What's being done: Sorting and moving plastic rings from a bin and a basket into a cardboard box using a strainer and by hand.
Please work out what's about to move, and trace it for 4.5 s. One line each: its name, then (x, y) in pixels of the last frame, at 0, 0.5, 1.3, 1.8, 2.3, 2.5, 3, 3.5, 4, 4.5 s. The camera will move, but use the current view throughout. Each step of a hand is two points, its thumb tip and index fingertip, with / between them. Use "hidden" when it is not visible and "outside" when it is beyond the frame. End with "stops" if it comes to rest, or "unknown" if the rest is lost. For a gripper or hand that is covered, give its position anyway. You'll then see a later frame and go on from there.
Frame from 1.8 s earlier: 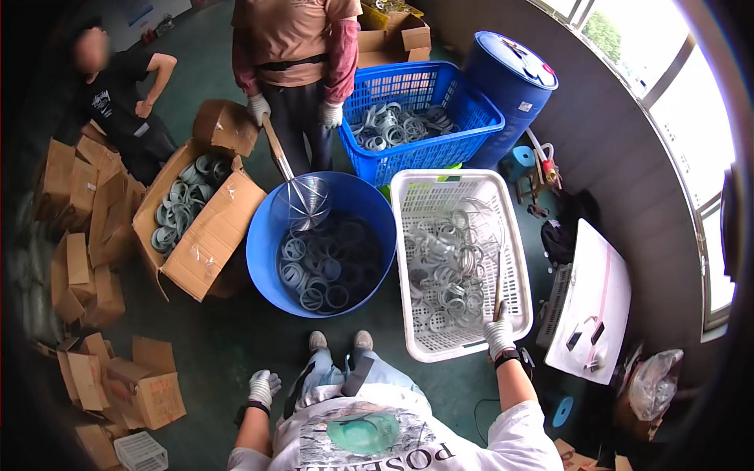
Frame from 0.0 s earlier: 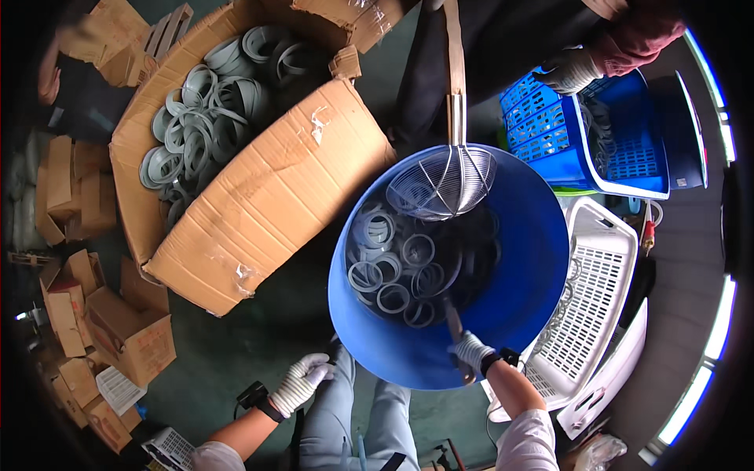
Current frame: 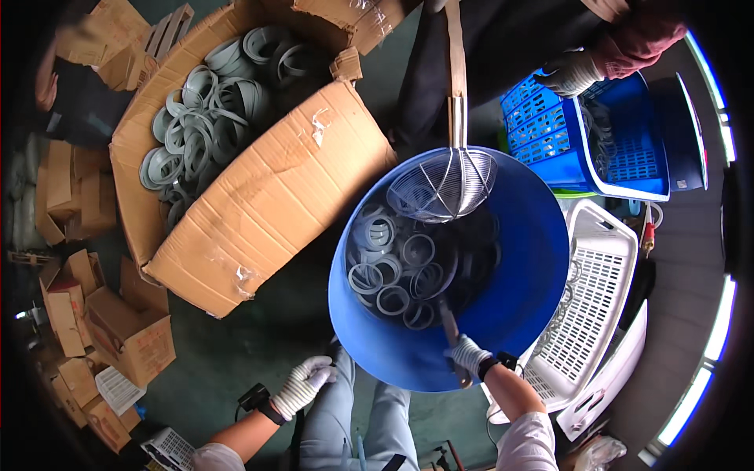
wire strainer with wooden handle: (443, 306) (426, 277) (428, 295) (434, 320) (440, 343) (446, 361) (440, 374) (460, 438) (493, 470) outside
bunch of gray plastic rings: hidden (394, 243) (402, 244) (407, 261) (410, 270) (419, 283) (426, 291) (471, 357) (534, 399) (568, 401)
left hand: (327, 371)/(330, 362) (411, 355)/(414, 341) (439, 326)/(437, 329) (452, 349)/(452, 353) (442, 379)/(440, 374) (403, 406)/(402, 398) (291, 415)/(287, 410) (277, 402)/(274, 395) (270, 390)/(269, 384) (293, 399)/(292, 394)
right hand: (444, 351)/(451, 343) (425, 324)/(433, 316) (441, 368)/(446, 358) (452, 396)/(453, 383) (456, 416)/(454, 405) (452, 423)/(452, 414) (433, 439)/(433, 425) outside outside outside

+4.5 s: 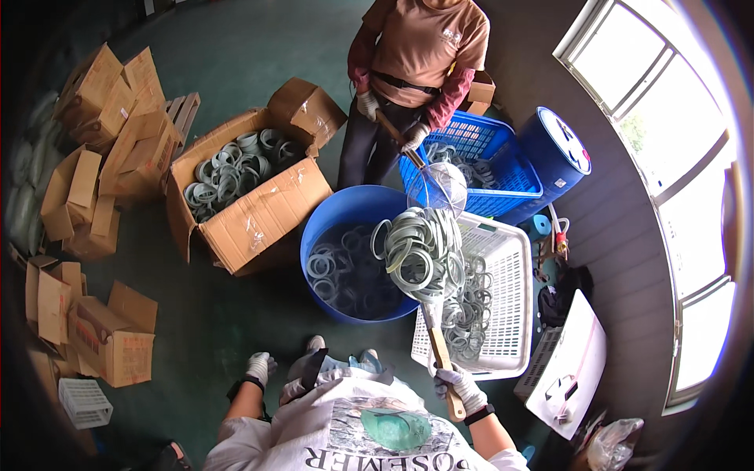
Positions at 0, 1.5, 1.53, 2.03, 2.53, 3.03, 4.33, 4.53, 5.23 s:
wire strainer with wooden handle: (429, 309) (465, 311) (469, 312) (540, 317) (553, 311) (524, 303) (442, 266) (444, 271) (436, 289)
bunch of gray plastic rings: (422, 252) (461, 257) (467, 259) (528, 281) (482, 299) hidden hidden hidden hidden
left hand: (266, 353)/(265, 351) (278, 363)/(276, 362) (279, 362)/(277, 361) (298, 355)/(295, 353) (287, 374)/(284, 373) (318, 353)/(314, 350) (259, 349)/(255, 347) (257, 346)/(254, 344) (275, 337)/(272, 334)
right hand: (440, 373)/(440, 369) (474, 377)/(469, 372) (479, 378)/(473, 373) (522, 364)/(525, 357) (529, 357)/(540, 345) (524, 378)/(527, 358) (451, 331)/(458, 312) (449, 340)/(457, 321) (451, 368)/(459, 345)

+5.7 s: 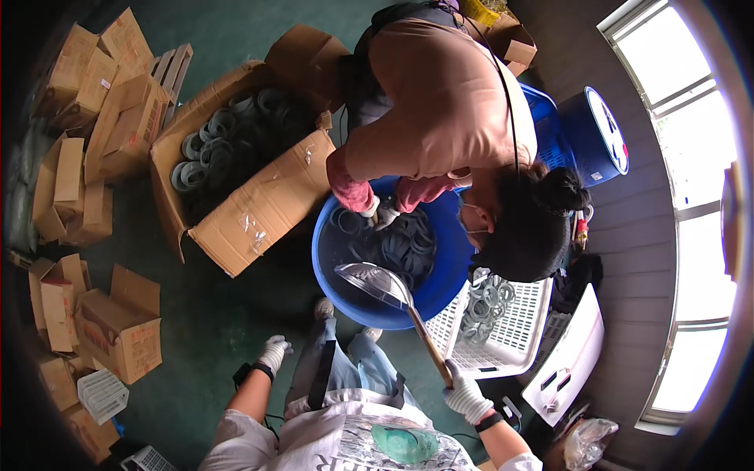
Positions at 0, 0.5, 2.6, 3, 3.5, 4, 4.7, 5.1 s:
wire strainer with wooden handle: (410, 307) (374, 288) (366, 289) (402, 285) (446, 274) (425, 287) (372, 278) (375, 260)
bunch of gray plastic rings: hidden hidden hidden hidden hidden hidden (345, 252) (348, 233)
left hand: (288, 340)/(285, 333) (216, 282)/(216, 279) (382, 311)/(386, 316) (398, 315)/(401, 317) (396, 311)/(398, 313) (411, 295)/(409, 299) (390, 289)/(390, 297) (393, 284)/(392, 287)
right hand: (450, 388)/(450, 362) (403, 348)/(403, 322) (392, 342)/(378, 327) (430, 351)/(425, 326) (455, 306)/(455, 284) (445, 319)/(435, 313) (384, 304)/(383, 295) (385, 304)/(388, 286)

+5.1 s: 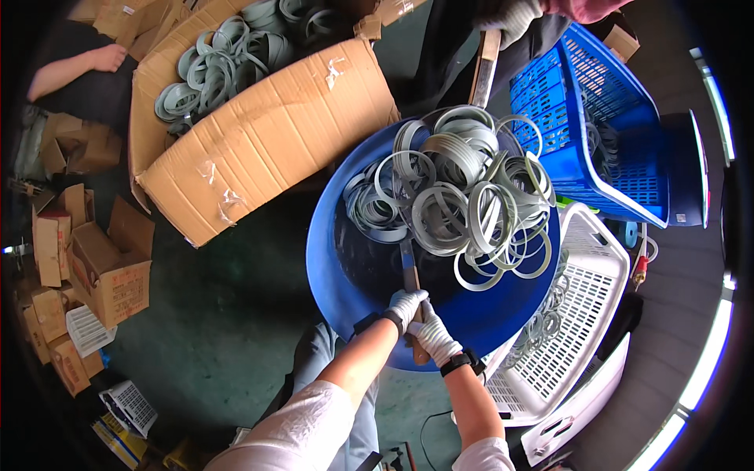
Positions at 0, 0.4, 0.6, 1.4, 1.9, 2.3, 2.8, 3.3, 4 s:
wire strainer with wooden handle: (408, 254) (402, 278) (395, 297) (421, 385) (438, 425) (435, 444) (423, 459) (395, 464) (386, 451)
bunch of gray plastic rings: (377, 206) (378, 221) (377, 232) (410, 311) (422, 347) (423, 362) (419, 381) (403, 397) (411, 379)
left hand: (425, 293)/(423, 296) (420, 327)/(418, 330) (414, 346)/(412, 349) (286, 396)/(291, 391) (266, 417)/(276, 408) (253, 415)/(260, 407) (231, 411)/(239, 407) (218, 398)/(225, 392) (204, 384)/(212, 380)
right hand: (406, 328)/(417, 298) (396, 371)/(409, 338) (386, 390)/(402, 355) (424, 443)/(427, 417) (446, 464)/(446, 444) outside/(445, 457) outside outside outside

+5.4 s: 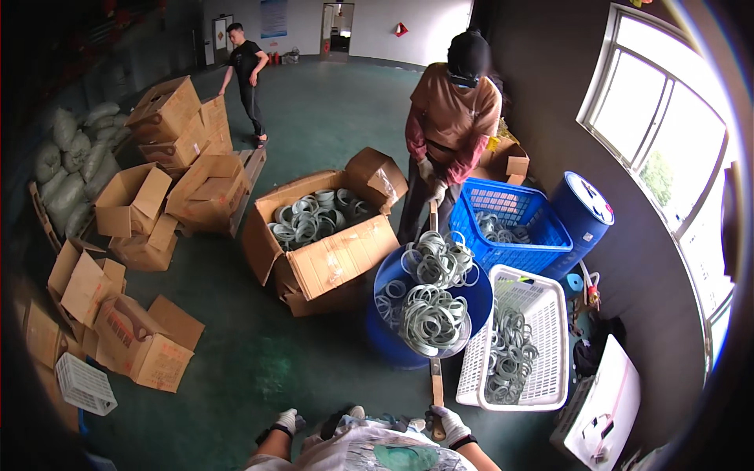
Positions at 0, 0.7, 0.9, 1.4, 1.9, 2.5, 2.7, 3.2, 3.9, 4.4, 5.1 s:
wire strainer with wooden handle: (435, 359) (443, 358) (450, 359) (478, 360) (559, 379) (565, 351) (548, 344) (478, 328) (406, 298) (429, 318) (426, 312)
bunch of gray plastic rings: (434, 318) (442, 319) (450, 320) (477, 318) (553, 342) (537, 335) hidden hidden hidden hidden hidden
left hand: (295, 408)/(299, 411) (294, 416)/(298, 421) (295, 410)/(299, 415) (314, 394)/(317, 400) (368, 387)/(367, 392) (426, 353)/(422, 353) (426, 350)/(423, 350) (360, 354)/(357, 355) (411, 312)/(411, 321) (430, 335)/(429, 341) (432, 322)/(429, 325)
right hand: (433, 409)/(432, 411) (443, 409)/(442, 411) (445, 407)/(445, 407) (471, 413)/(468, 411) (539, 433)/(545, 425) (555, 406)/(559, 394) (554, 404)/(551, 394) (519, 366)/(505, 367) (423, 314)/(421, 310) (432, 327)/(430, 326) (420, 329)/(421, 331)

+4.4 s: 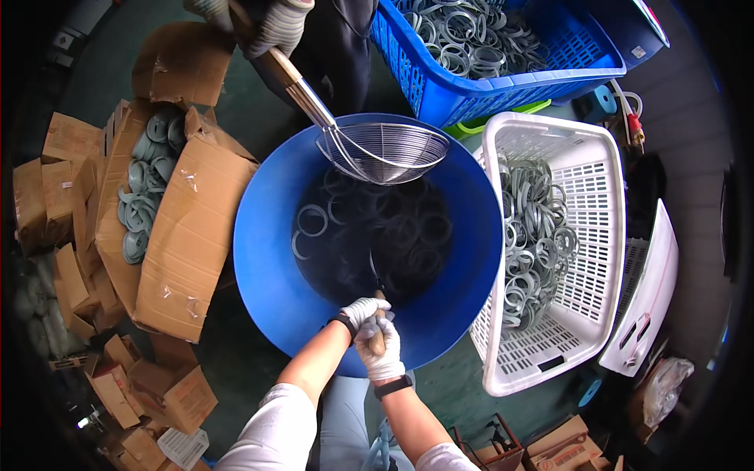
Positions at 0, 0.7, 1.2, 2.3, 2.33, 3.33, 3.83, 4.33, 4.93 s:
wire strainer with wooden handle: (376, 278) (373, 245) (351, 250) (372, 330) (373, 335) (447, 372) (532, 392) (626, 311) (616, 339)
bunch of gray plastic rings: hidden (354, 205) (332, 207) (337, 257) (337, 263) (397, 302) (506, 302) (597, 262) (563, 332)
left hand: (389, 304)/(391, 312) (389, 267)/(387, 272) (375, 290)/(372, 292) (276, 363)/(278, 351) (271, 367)/(272, 356) (303, 431)/(301, 424) (311, 424)/(309, 417) (318, 420)/(316, 414) (303, 420)/(299, 416)
right hand: (381, 318)/(377, 317) (370, 299)/(375, 287) (352, 332)/(356, 318) (392, 422)/(397, 402) (395, 427)/(400, 408) (478, 431)/(477, 419) (532, 465)/(530, 450) (594, 396)/(609, 375) (582, 460)/(606, 427)

